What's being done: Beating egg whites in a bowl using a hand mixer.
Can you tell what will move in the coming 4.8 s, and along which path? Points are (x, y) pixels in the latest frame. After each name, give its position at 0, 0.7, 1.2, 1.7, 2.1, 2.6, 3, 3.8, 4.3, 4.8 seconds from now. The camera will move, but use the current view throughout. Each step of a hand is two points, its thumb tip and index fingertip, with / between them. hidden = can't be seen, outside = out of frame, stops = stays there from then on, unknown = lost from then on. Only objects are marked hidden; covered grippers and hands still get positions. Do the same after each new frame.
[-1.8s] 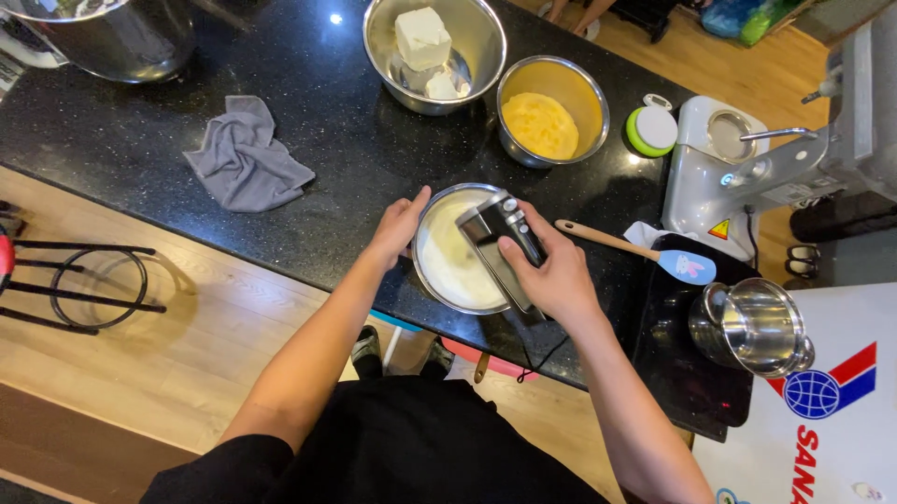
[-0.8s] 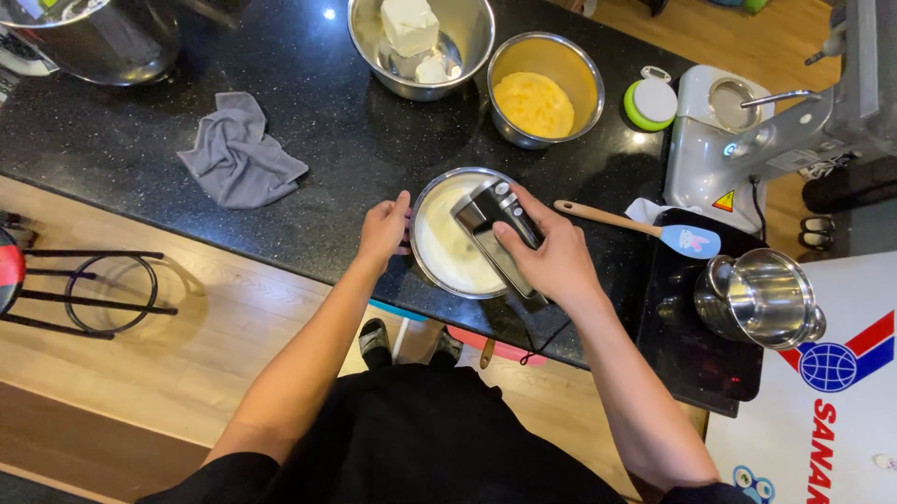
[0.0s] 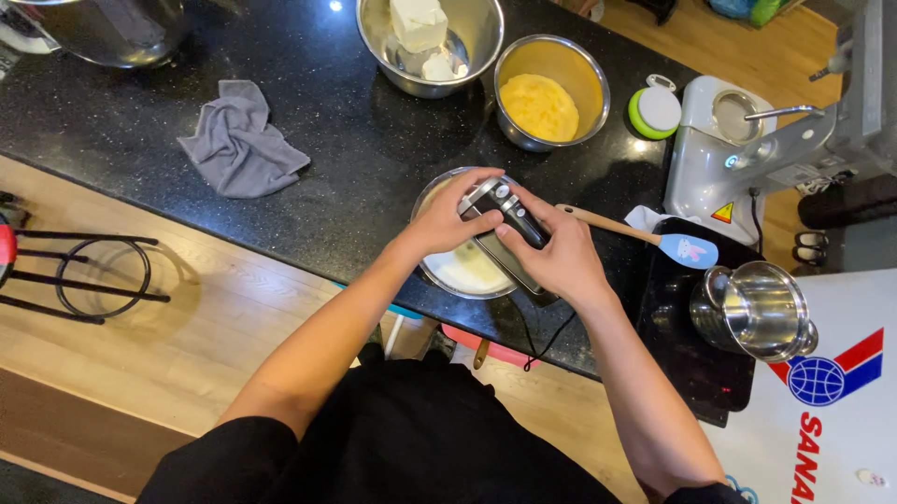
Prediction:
black and silver hand mixer: (507, 232) (498, 230) (518, 235) (536, 247) stops
left hand: (506, 221)/(503, 171) (494, 199)/(492, 178) (513, 202)/(509, 187) (529, 213)/(525, 198) (537, 214)/(530, 200) (496, 191)/(491, 177) (442, 169)/(432, 207) (439, 167)/(430, 206) (438, 166)/(430, 208) (429, 178)/(422, 208)
right hand: (500, 235)/(511, 191) (487, 233)/(496, 186) (510, 235)/(519, 194) (526, 247)/(537, 208) (521, 253)/(544, 212) (525, 247)/(535, 202) stops

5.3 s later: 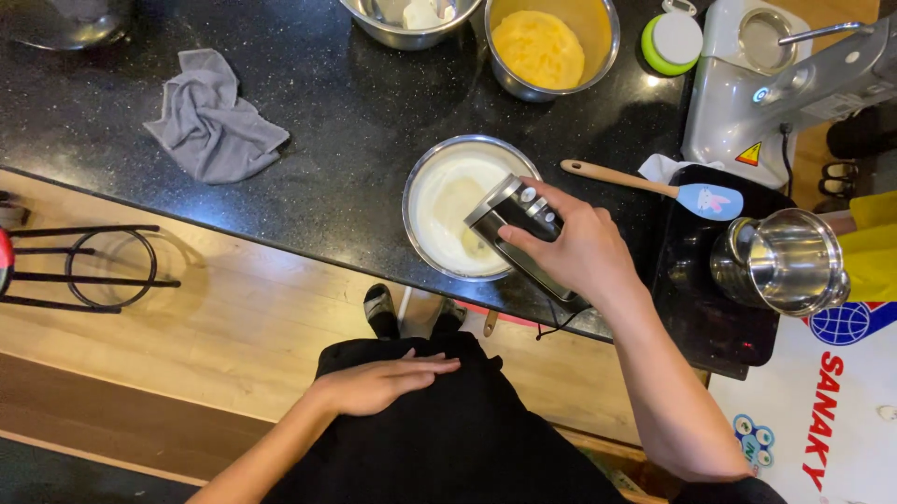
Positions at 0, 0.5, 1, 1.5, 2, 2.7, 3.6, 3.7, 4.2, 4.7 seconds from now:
black and silver hand mixer: (521, 230) (469, 210) (486, 241) (470, 212) (491, 219) (491, 227) (479, 221) (490, 228) (481, 222) (490, 229)
steel bowl of egg whites: (472, 207) (472, 207) (467, 226) (458, 223) (462, 224) (463, 227) stops
left hand: (426, 377)/(453, 368) (392, 240)/(404, 253) (427, 156)/(427, 194) (395, 217)/(415, 240) (383, 183)/(395, 204) (389, 177)/(398, 199) (399, 175)/(404, 195) (393, 177)/(401, 197) (398, 176)/(403, 194) (402, 169)/(402, 190)
right hand: (507, 239)/(525, 187) (453, 217)/(467, 163) (467, 249)/(489, 194) (449, 218)/(470, 164) (471, 223)/(489, 169) (470, 235)/(487, 181) (463, 226)/(480, 170) (475, 234)/(490, 182) (465, 227)/(480, 170) (479, 236)/(490, 182)

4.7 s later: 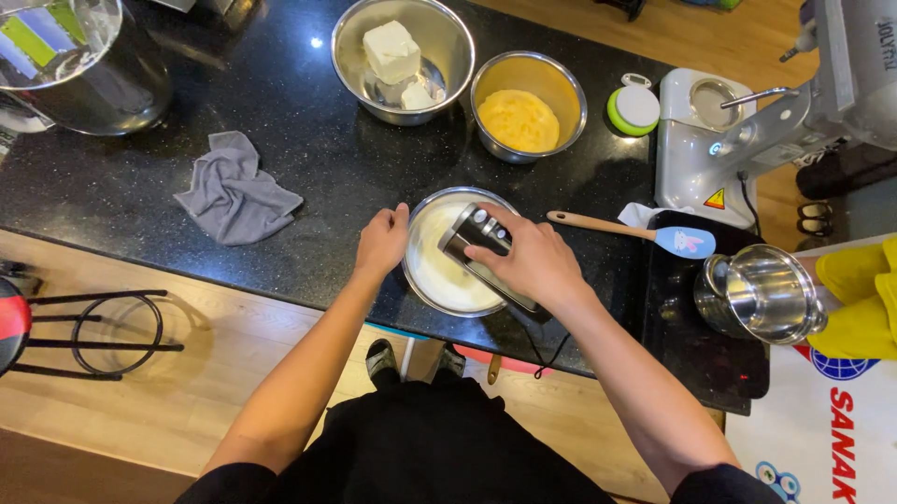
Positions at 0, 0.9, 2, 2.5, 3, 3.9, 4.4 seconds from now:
black and silver hand mixer: (484, 249) (475, 248) (487, 254) (473, 235) (481, 239) (490, 243) (478, 234)
left hand: (402, 206)/(403, 227) (400, 200)/(397, 228) (399, 196)/(400, 228) (390, 247)/(422, 274) (369, 222)/(395, 246) (386, 203)/(405, 229) (390, 235)/(414, 267)
right hand: (474, 255)/(482, 208) (464, 258)/(471, 209) (475, 261)/(481, 212) (457, 238)/(470, 192) (462, 246)/(476, 200) (474, 249)/(486, 202) (464, 237)/(476, 191)

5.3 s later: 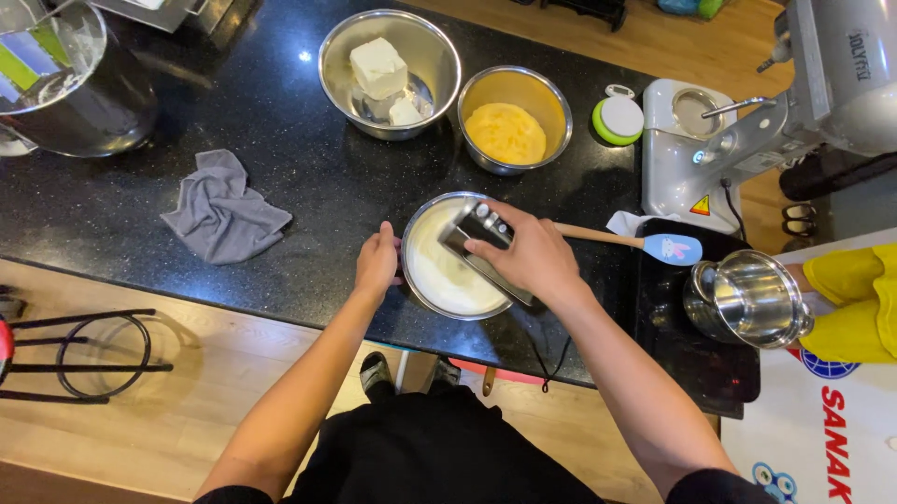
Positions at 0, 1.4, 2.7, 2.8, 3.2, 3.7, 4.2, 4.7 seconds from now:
black and silver hand mixer: (485, 244) (482, 228) (482, 232) (487, 240) (488, 240) (472, 227) (483, 237) (476, 229)
left hand: (386, 223)/(401, 245) (425, 186)/(417, 219) (395, 206)/(407, 233) (394, 201)/(405, 234) (373, 262)/(410, 282) (381, 211)/(400, 236) (386, 208)/(400, 234) (395, 206)/(401, 229)
right hand: (474, 248)/(484, 205) (467, 235)/(478, 190) (469, 236)/(483, 192) (471, 241)/(486, 199) (473, 242)/(485, 201) (458, 234)/(470, 188) (470, 241)/(480, 198) (460, 231)/(474, 188)

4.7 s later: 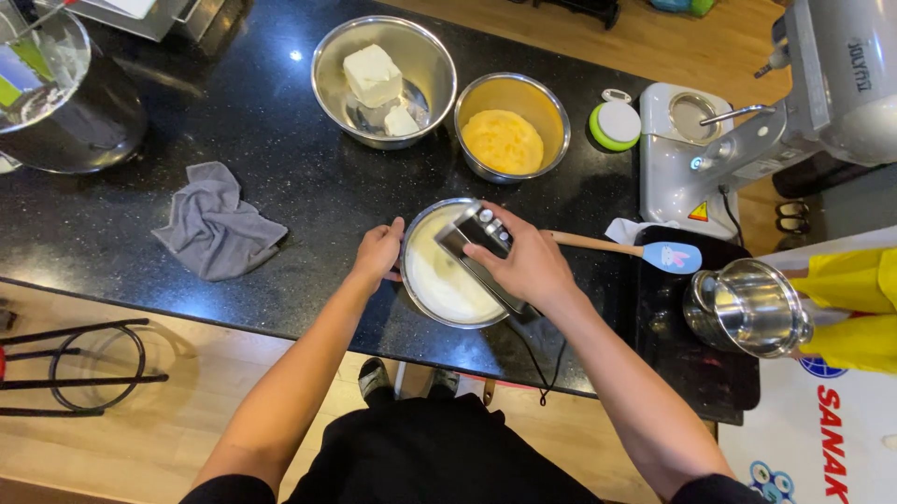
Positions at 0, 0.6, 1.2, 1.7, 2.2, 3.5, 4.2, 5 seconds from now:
black and silver hand mixer: (484, 249) (480, 250) (479, 250) (481, 259) (477, 256) (477, 252) (482, 254) (488, 271)
left hand: (398, 220)/(405, 242) (400, 218)/(406, 238) (418, 204)/(413, 235) (391, 202)/(401, 241) (375, 241)/(396, 264) (362, 242)/(393, 265) (394, 211)/(402, 244) (372, 234)/(396, 257)
right hand: (468, 252)/(481, 207) (470, 255)/(480, 208) (467, 252)/(483, 205) (467, 262)/(479, 215) (464, 258)/(477, 213) (466, 256)/(481, 211) (470, 256)/(484, 209) (474, 274)/(485, 228)

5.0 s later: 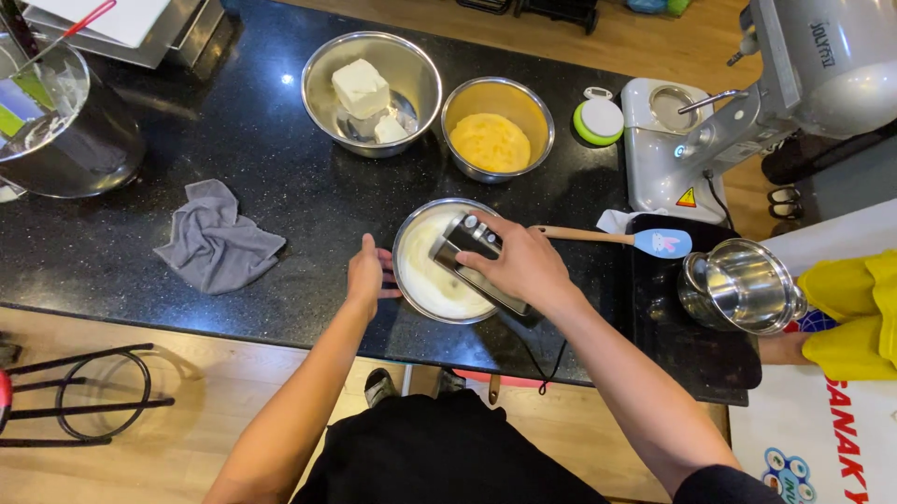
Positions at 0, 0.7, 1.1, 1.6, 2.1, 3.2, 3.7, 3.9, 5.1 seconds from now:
black and silver hand mixer: (478, 258) (475, 250) (472, 244) (445, 243) (485, 263) (472, 289) (495, 272) (483, 281) (451, 246)
steel bowl of egg whites: (454, 260) (455, 258) (452, 258) (450, 262) (434, 265) (448, 263) (458, 265) (460, 261) (435, 250)
left hand: (365, 235)/(390, 256) (389, 210)/(402, 237) (391, 206)/(403, 234) (384, 201)/(402, 235) (355, 253)/(380, 280) (374, 241)/(395, 261) (383, 233)/(397, 250) (386, 225)/(397, 246) (374, 254)/(395, 279)
right hand: (464, 260)/(472, 217) (462, 253)/(472, 210) (461, 247)/(472, 203) (429, 245)/(432, 201) (473, 270)/(478, 225) (462, 282)/(464, 232) (482, 269)/(488, 221) (471, 282)/(482, 235) (437, 258)/(458, 211)

